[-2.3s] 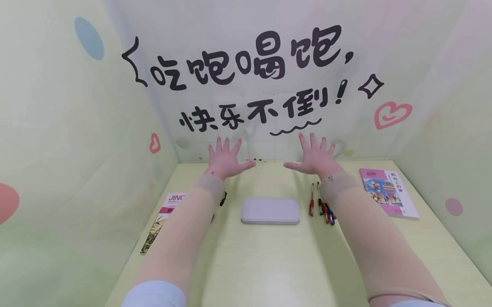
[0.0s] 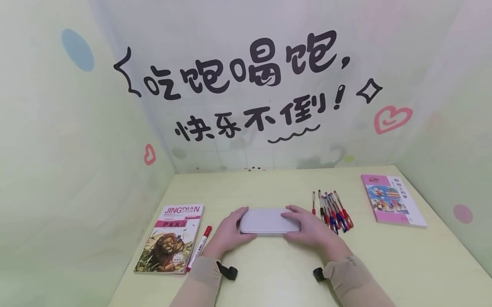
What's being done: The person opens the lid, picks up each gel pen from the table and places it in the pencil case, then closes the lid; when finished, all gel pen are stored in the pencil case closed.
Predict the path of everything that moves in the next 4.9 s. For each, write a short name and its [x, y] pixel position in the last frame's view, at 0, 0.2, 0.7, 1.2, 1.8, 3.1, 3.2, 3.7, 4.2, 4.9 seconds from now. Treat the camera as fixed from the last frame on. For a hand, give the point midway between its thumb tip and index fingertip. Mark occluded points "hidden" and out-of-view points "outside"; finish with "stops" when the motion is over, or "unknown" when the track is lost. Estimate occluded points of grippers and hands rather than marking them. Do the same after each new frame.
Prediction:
red gel pen: [343, 209] [343, 209] [343, 209] [343, 209] [343, 209] [343, 209] [343, 209] [341, 209] [341, 209] [308, 196]
right hand: [284, 226] [285, 226] [286, 221] [299, 208] [298, 199] [345, 205] [347, 207] [350, 215] [350, 215] [317, 202]

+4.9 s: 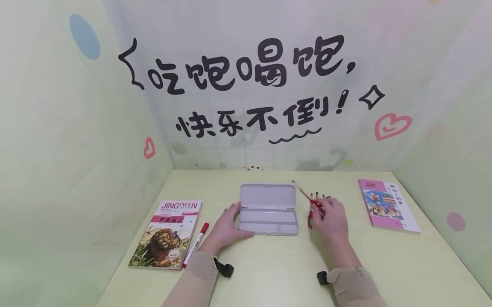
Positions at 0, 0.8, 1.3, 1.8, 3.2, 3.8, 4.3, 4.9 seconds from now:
red gel pen: [308, 197] [272, 218] [268, 221] stops
red gel pen: [338, 215] [338, 215] [338, 215] [338, 215] [337, 213] [337, 214] [336, 213] [309, 205]
right hand: [316, 204] [276, 220] [274, 223] [295, 208] [343, 218] [342, 220] [344, 219] [313, 209]

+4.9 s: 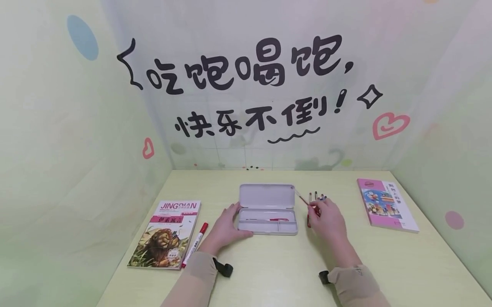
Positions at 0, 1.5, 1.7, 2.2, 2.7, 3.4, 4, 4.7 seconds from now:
red gel pen: [308, 204] [261, 219] stops
blue gel pen: [334, 215] [334, 215] [334, 215] [334, 215] [334, 214] [333, 212] [333, 212] [326, 203]
right hand: [312, 208] [264, 222] [265, 220] [295, 207] [326, 210] [339, 216] [338, 220] [331, 210]

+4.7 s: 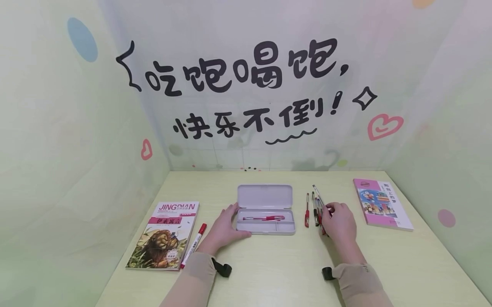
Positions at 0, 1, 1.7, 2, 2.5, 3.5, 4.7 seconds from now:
blue gel pen: [323, 203] [264, 212] [261, 218] stops
red gel pen: hidden [327, 213] [327, 213] [327, 213] [327, 213] [327, 213] [324, 200]
right hand: [328, 209] [271, 216] [266, 219] [267, 216] [293, 209] [334, 218] [331, 209]

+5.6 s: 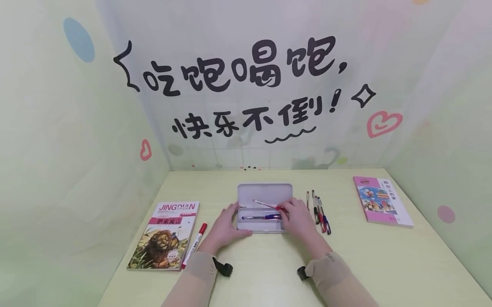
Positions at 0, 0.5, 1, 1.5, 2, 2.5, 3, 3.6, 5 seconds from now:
red gel pen: [271, 206] [263, 213] stops
blue gel pen: [324, 215] [324, 215] [324, 215] [324, 215] [324, 213] [323, 212] [323, 210] [323, 211] [291, 203]
right hand: [280, 211] [270, 218] [270, 217] [280, 209] [311, 206] [326, 210] [329, 216] [327, 219] [298, 209]

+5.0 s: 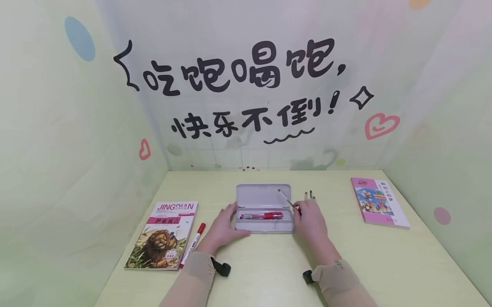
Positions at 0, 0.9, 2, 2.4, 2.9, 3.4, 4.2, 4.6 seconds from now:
blue gel pen: [290, 203] [259, 212] stops
right hand: [297, 210] [265, 214] [281, 209] [305, 208] [319, 212] [323, 217] stops

